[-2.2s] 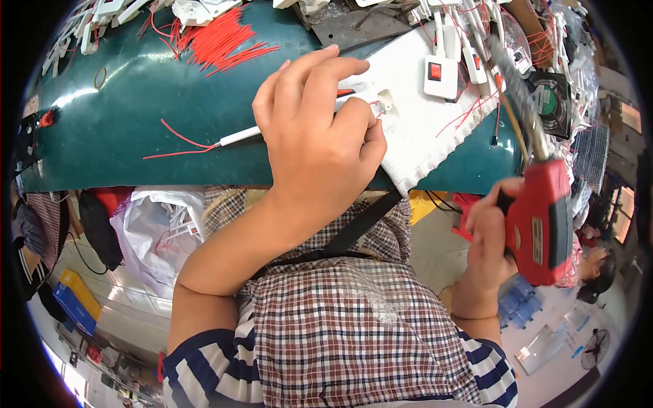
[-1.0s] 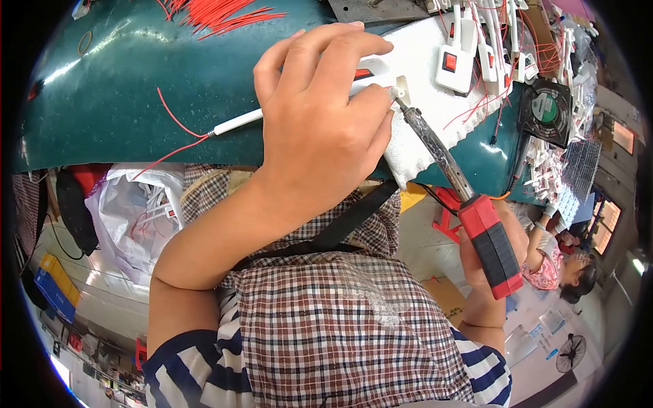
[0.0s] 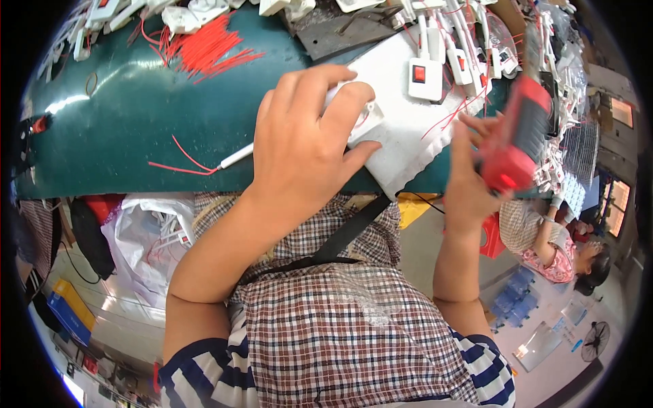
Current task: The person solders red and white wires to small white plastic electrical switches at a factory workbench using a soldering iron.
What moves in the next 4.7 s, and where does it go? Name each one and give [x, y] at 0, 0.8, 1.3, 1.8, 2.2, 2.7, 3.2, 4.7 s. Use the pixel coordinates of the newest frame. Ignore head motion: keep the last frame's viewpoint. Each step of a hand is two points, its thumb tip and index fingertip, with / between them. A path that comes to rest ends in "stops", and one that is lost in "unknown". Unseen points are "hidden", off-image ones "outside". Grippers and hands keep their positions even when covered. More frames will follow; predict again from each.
red soldering gun: [518, 135] [504, 113] [534, 149] [547, 194] [528, 151] [529, 106] outside [568, 211]
white switch assembly with stem and red leads: [352, 110] [320, 119] hidden hidden hidden hidden hidden hidden
white plastic switch base: hidden outside outside outside [350, 108] [349, 119] stops
left hand: [359, 135]/[364, 102] [329, 129]/[331, 72] [142, 259]/[132, 228] outside [353, 94]/[339, 83] [337, 117]/[326, 96] [351, 141]/[339, 118] unknown
right hand: [459, 126]/[488, 119] [442, 104]/[498, 101] [462, 127]/[511, 127] [484, 160]/[521, 156] [457, 133]/[492, 120] [476, 96]/[515, 97] outside/[515, 1] [524, 166]/[550, 170]

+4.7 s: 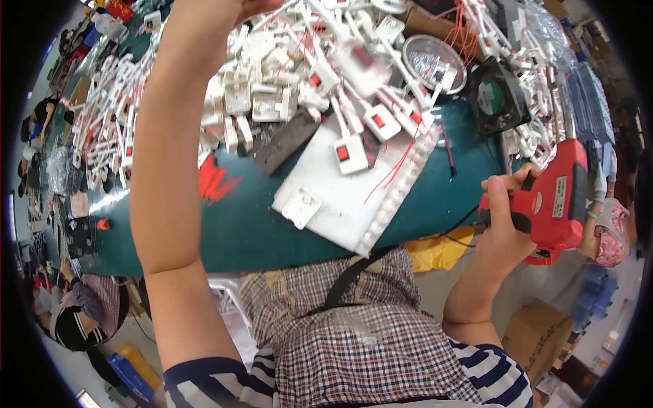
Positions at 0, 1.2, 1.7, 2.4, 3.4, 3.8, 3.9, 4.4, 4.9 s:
red soldering gun: [556, 199] [409, 172] [419, 166] [408, 176] [420, 151] [486, 167] [499, 191] [504, 235] [504, 231]
white switch housing with stem: [359, 65] [336, 177] [333, 177] [331, 165] [331, 175] stops
left hand: outside [338, 202]/[328, 181] [334, 194]/[332, 173] [343, 195]/[329, 179] [335, 185]/[333, 177] [332, 182]/[325, 184] stops
right hand: [485, 177]/[518, 165] [369, 189]/[393, 161] [361, 197]/[394, 158] [362, 194]/[388, 161] [362, 184]/[390, 141] [418, 187]/[441, 153] [441, 216]/[461, 169] [462, 259]/[471, 228] [463, 255]/[468, 227]

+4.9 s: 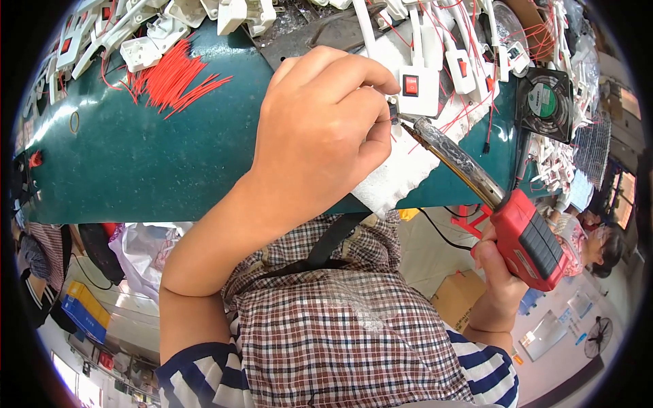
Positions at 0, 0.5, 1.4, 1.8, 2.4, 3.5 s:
red soldering gun: [529, 239] [530, 238] [533, 237] [539, 242] [543, 243] [533, 247]
white switch housing with stem: [389, 106] [389, 106] [390, 105] [390, 105] [390, 105] [380, 117]
left hand: [369, 120]/[372, 119] [368, 121]/[372, 118] [368, 121]/[374, 119] [367, 121]/[374, 118] [368, 119]/[372, 115] [313, 122]/[319, 105]
right hand: [483, 244]/[494, 217] [484, 246]/[496, 221] [486, 243]/[497, 224] [491, 242]/[501, 228] [502, 240]/[503, 236] [492, 244]/[495, 240]

